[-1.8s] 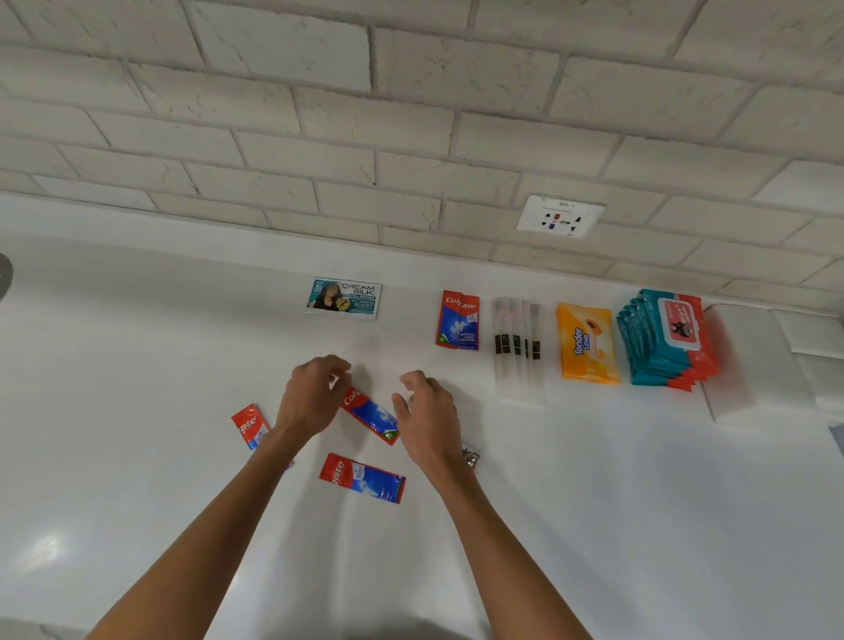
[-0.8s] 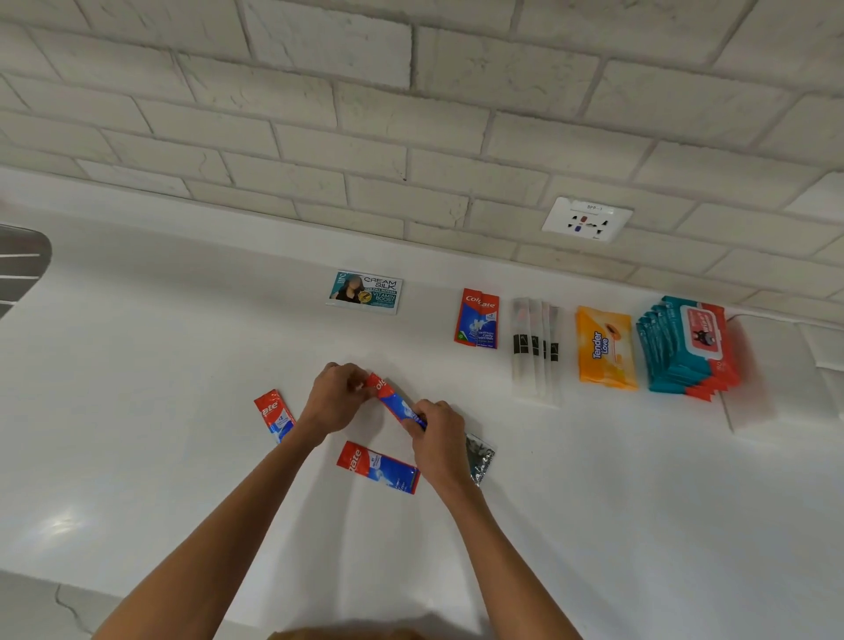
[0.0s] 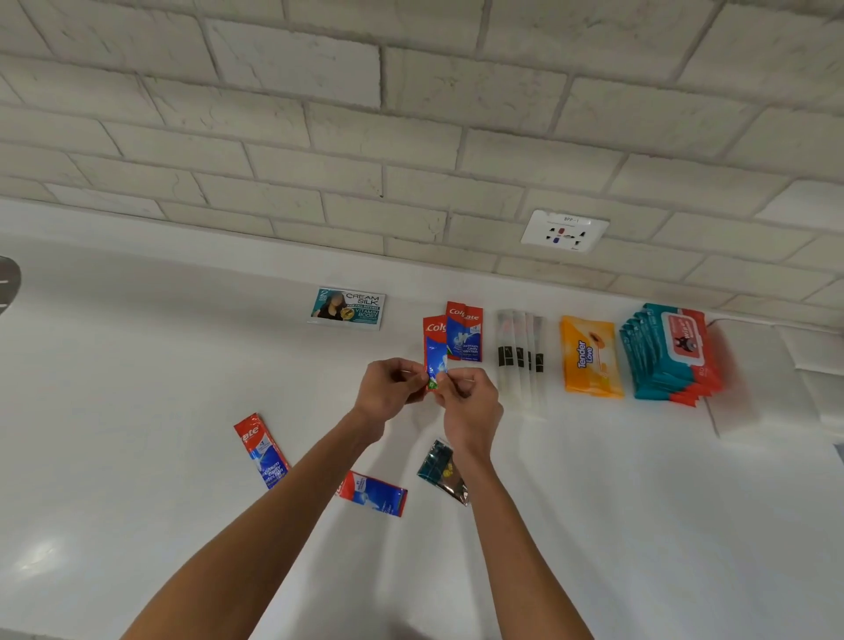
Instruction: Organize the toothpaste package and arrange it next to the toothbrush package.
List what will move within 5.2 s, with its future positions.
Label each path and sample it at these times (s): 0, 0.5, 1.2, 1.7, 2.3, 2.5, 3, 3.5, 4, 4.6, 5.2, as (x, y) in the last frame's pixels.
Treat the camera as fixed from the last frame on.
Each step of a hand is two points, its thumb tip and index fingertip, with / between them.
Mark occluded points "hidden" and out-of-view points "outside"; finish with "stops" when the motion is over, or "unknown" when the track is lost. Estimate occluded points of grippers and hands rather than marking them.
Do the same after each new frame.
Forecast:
red and blue toothpaste sachet: (435, 350) (455, 322) stops
red and blue toothpaste sachet: (369, 492) (369, 492) (369, 492) (369, 492) (369, 492) (369, 492) (369, 492) (358, 488) (374, 481) (437, 385) (487, 327)
left hand: (424, 378)/(423, 376) (446, 351)/(441, 337) (437, 353)/(442, 352) (440, 350)/(444, 341) (447, 350)/(446, 327) (433, 350)/(434, 329) (351, 420)/(359, 411) (341, 495)/(344, 455) (347, 474)/(345, 464) (427, 397)/(424, 399) (452, 356)/(440, 338)
right hand: (443, 375)/(451, 375) (461, 347)/(465, 341) (460, 353)/(459, 353) (457, 352)/(462, 342) (470, 343)/(458, 345) (448, 350)/(458, 341) (388, 434)/(395, 416) (369, 508)/(379, 470) (391, 495)/(395, 498) (445, 411)/(450, 411) (494, 350)/(498, 341)

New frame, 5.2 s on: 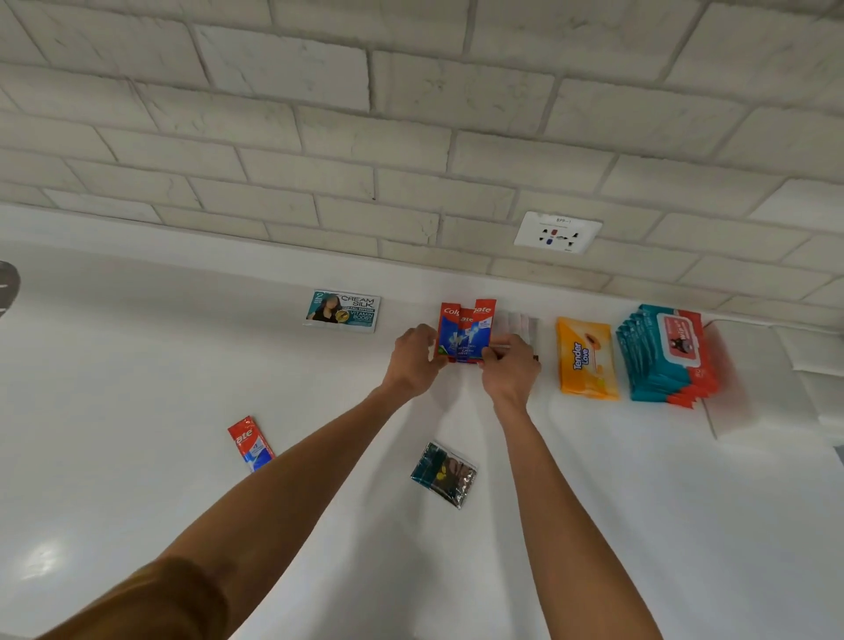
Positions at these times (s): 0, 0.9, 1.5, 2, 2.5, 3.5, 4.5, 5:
red and blue toothpaste sachet: (481, 329) (469, 333) (469, 331) (465, 335) (465, 335) (465, 335) hidden hidden
red and blue toothpaste sachet: (256, 449) (256, 449) (256, 449) (256, 449) (262, 452) (298, 437) (468, 335) (467, 331)
left hand: (446, 357)/(434, 339) (443, 355)/(441, 329) (444, 353)/(443, 328) (380, 354)/(381, 341) (245, 421)/(252, 407) (277, 400)/(281, 410) (438, 355)/(434, 350) (448, 356)/(437, 335)
right hand: (488, 351)/(493, 343) (459, 359)/(471, 343) (464, 355)/(463, 345) (415, 370)/(420, 355) (296, 454)/(298, 433) (313, 449)/(319, 440) (478, 355)/(483, 349) (484, 341)/(483, 338)

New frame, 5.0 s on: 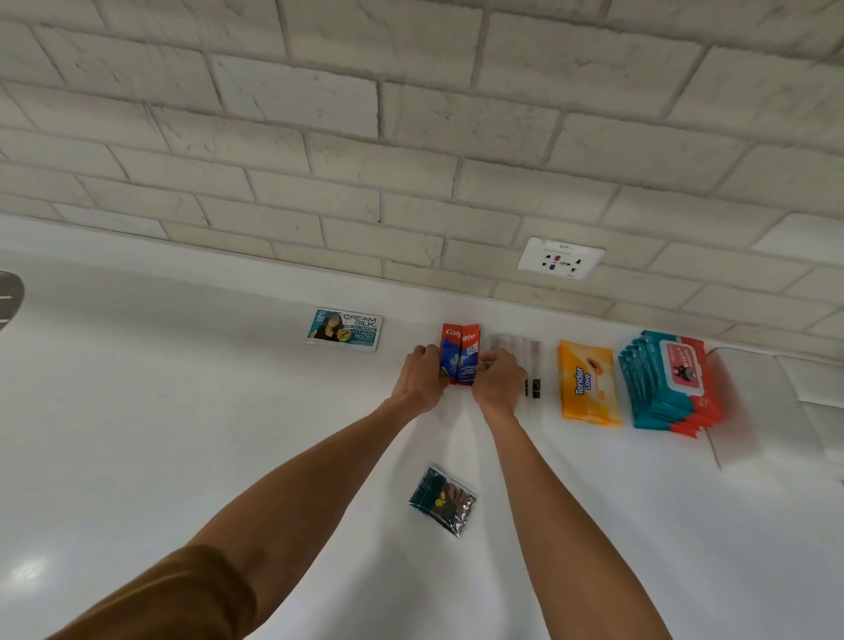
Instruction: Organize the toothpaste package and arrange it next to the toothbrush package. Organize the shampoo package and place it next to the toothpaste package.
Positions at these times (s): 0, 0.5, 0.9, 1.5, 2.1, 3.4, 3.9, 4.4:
teal and white Cream Silk sachet: (344, 329) (344, 329) (344, 329) (344, 329) (347, 330) (377, 336) (397, 339) (394, 333)
left hand: (449, 378)/(438, 357) (447, 374)/(444, 351) (451, 370)/(446, 352) (451, 373)/(445, 351) (336, 349)/(330, 323) (362, 370)/(366, 348) (381, 376)/(383, 356) (381, 369)/(381, 349)
right hand: (486, 364)/(485, 361) (482, 358)/(475, 360) (463, 368)/(466, 353) (463, 370)/(474, 350) (390, 357)/(397, 338) (370, 369)/(388, 345) (390, 374)/(407, 347) (386, 367)/(403, 339)

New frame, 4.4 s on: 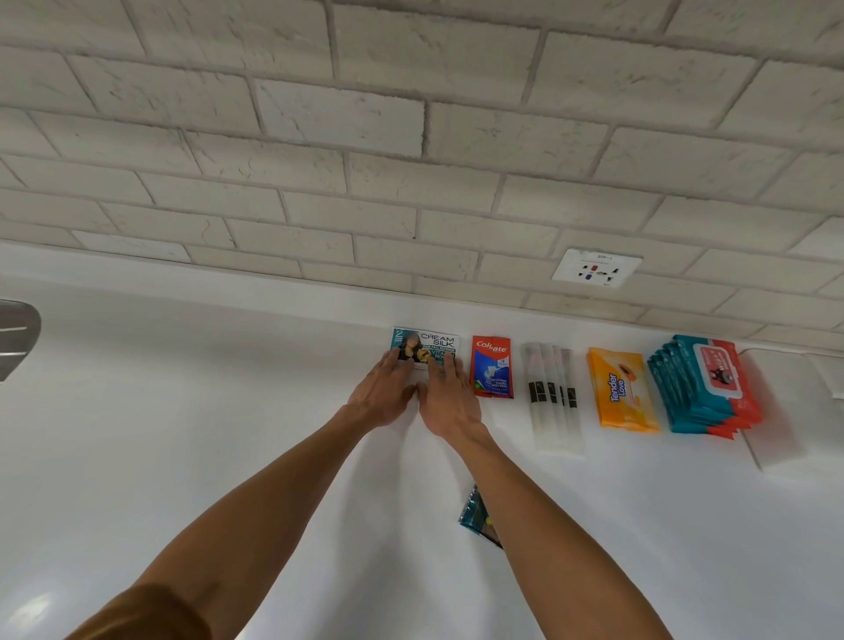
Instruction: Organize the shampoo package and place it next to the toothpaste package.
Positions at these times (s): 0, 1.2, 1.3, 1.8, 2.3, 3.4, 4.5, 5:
teal and white Cream Silk sachet with foil back: (480, 517) (480, 517) (480, 517) (486, 505) (480, 513) (447, 463) (426, 352) (421, 348)
left hand: (415, 386)/(412, 364) (417, 404)/(414, 382) (425, 425)/(425, 407) (487, 524)/(487, 486) (479, 536)/(478, 536) (452, 468)/(435, 460) (395, 361)/(395, 361) (385, 367)/(386, 351)
right hand: (421, 383)/(435, 354) (453, 400)/(460, 381) (467, 419)/(471, 399) (497, 531)/(509, 492) (495, 541)/(499, 518) (506, 497)/(489, 488) (473, 379)/(457, 372) (454, 374)/(452, 364)

